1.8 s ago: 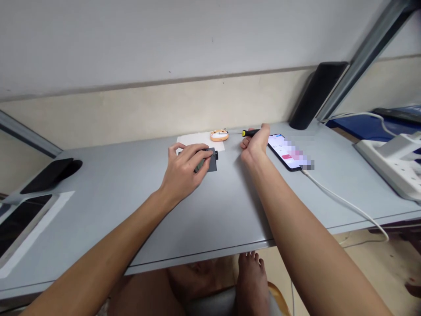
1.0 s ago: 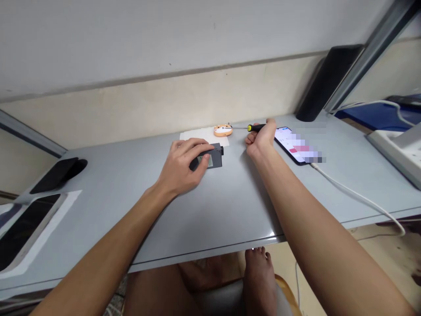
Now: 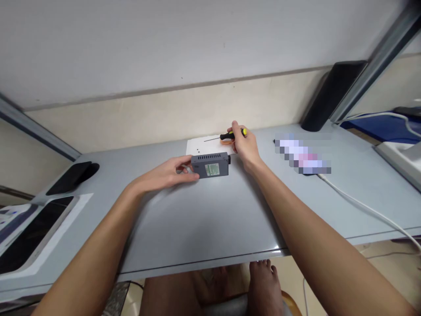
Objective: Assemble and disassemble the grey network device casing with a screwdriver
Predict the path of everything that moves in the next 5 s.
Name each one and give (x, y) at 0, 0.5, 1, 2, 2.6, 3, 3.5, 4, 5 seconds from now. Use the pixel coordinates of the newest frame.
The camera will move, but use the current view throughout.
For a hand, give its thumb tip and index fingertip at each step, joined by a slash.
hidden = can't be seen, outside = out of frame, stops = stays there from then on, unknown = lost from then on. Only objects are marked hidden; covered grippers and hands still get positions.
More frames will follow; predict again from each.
black and yellow screwdriver: (228, 136) (219, 143) (221, 142) (234, 135) (241, 123) (236, 134) (232, 136) (231, 137) (223, 141)
grey network device: (210, 166) (211, 165) (212, 162) (220, 170) (218, 164) (216, 160) (215, 161) (215, 161) (183, 162)
left hand: (202, 172)/(203, 167) (199, 164)/(191, 157) (200, 156)/(197, 157) (212, 189)/(212, 160) (204, 158)/(196, 175) (194, 148)/(202, 163) (194, 153)/(202, 151) (193, 158)/(199, 158) (168, 160)/(168, 155)
right hand: (230, 117)/(228, 133) (221, 130)/(217, 142) (224, 127)/(221, 140) (244, 124)/(237, 133) (257, 98)/(245, 118) (242, 112)/(242, 128) (239, 118)/(237, 129) (240, 119)/(236, 131) (226, 129)/(221, 140)

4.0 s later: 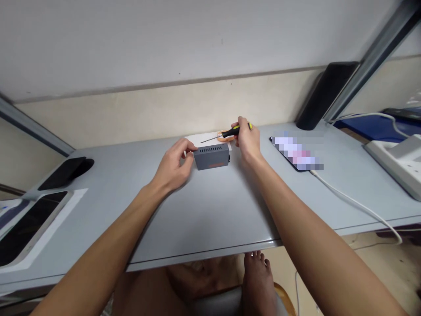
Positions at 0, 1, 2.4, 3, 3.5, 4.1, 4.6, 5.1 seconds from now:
black and yellow screwdriver: (228, 133) (220, 138) (249, 137) (248, 137) (248, 138) (254, 137) stops
grey network device: (212, 157) (179, 158) (213, 160) stops
left hand: (190, 153)/(196, 154) (165, 155)/(165, 151) (211, 162)/(217, 148) (213, 162)/(219, 144) (213, 164)/(221, 148) (213, 164)/(224, 149) (213, 164)/(225, 149) (211, 166)/(222, 146)
right hand: (237, 116)/(233, 128) (222, 125)/(218, 136) (255, 122)/(250, 131) (254, 126)/(253, 131) (253, 125)/(253, 131) (256, 129)/(258, 132) (256, 129)/(258, 131) (259, 121)/(257, 129)

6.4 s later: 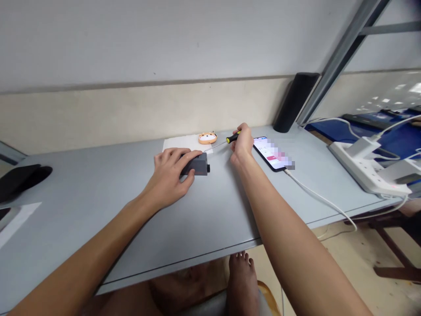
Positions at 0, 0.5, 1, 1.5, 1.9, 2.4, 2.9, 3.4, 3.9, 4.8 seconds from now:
black and yellow screwdriver: (232, 138) (233, 138) (233, 138) (234, 139) (233, 139) (237, 137) (238, 138) (239, 137) (225, 144) (192, 162)
grey network device: (193, 165) (193, 164) (188, 163) (193, 162) (195, 161) (196, 161) (196, 162) (198, 165) (200, 170) (196, 174)
left hand: (191, 169)/(202, 155) (192, 168)/(201, 155) (181, 158)/(182, 149) (186, 160)/(177, 154) (187, 160)/(179, 155) (189, 164)/(181, 155) (190, 162)/(182, 155) (186, 158)/(182, 158) (184, 161)/(183, 164) (183, 161)/(185, 163)
right hand: (238, 128)/(237, 132) (238, 129)/(238, 134) (238, 131)/(238, 134) (239, 130)/(239, 134) (239, 131)/(239, 134) (245, 127)/(242, 131) (251, 127)/(248, 132) (249, 127)/(244, 130) (220, 115)/(231, 127) (183, 132)/(194, 149)

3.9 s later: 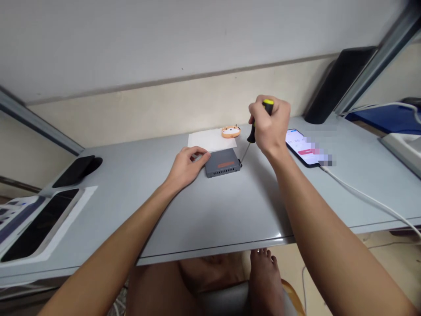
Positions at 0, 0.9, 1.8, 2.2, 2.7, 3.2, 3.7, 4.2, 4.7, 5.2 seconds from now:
black and yellow screwdriver: (253, 136) (220, 155) (242, 134) (244, 133) (250, 132) (252, 133) (252, 132) (252, 132) (243, 139) (245, 138)
grey network device: (222, 163) (218, 167) (221, 164) (221, 164) (219, 164) (219, 164) (223, 165) (214, 173) (210, 173) (211, 173)
left hand: (208, 154)/(207, 157) (207, 154)/(209, 156) (215, 161)/(216, 160) (211, 156)/(212, 161) (199, 145)/(198, 150) (198, 144)/(201, 144) (223, 167)/(222, 158) (214, 153)/(217, 149) (208, 153)/(214, 151) (214, 143)/(217, 151)
right hand: (248, 106)/(261, 118) (211, 125)/(222, 141) (252, 111)/(248, 122) (253, 113)/(250, 123) (261, 120)/(256, 125) (263, 123)/(259, 127) (266, 119)/(261, 125) (269, 111)/(266, 123) (248, 117)/(255, 128) (254, 116)/(261, 127)

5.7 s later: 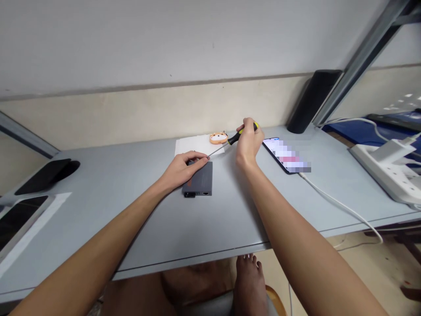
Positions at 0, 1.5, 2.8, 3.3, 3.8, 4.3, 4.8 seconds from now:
black and yellow screwdriver: (234, 138) (241, 140) (227, 147) (207, 155) (225, 149) (220, 150) (223, 149)
grey network device: (198, 179) (197, 179) (206, 174) (203, 174) stops
grey casing cover: hidden hidden hidden (204, 172) (221, 168) stops
left hand: (210, 159)/(209, 163) (197, 179)/(202, 164) (203, 188)/(199, 169) (210, 188)/(205, 167) (204, 184)/(204, 161) (203, 184)/(208, 169) (211, 178)/(214, 165)
right hand: (246, 120)/(241, 130) (250, 124)/(249, 131) (220, 125)/(233, 138) (209, 122)/(219, 144) (227, 120)/(237, 136) (222, 122)/(233, 140) (227, 121)/(235, 138)

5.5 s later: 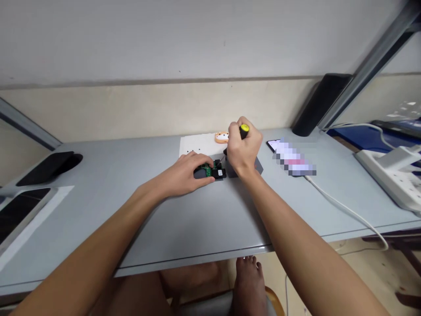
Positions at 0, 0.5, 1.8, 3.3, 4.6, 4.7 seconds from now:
black and yellow screwdriver: (229, 149) (228, 148) (224, 139) (224, 138) stops
right hand: (234, 119)/(242, 137) (231, 116)/(240, 135) (236, 92)/(225, 118) (232, 99)/(223, 114) (224, 93)/(220, 118) (226, 93)/(218, 119)

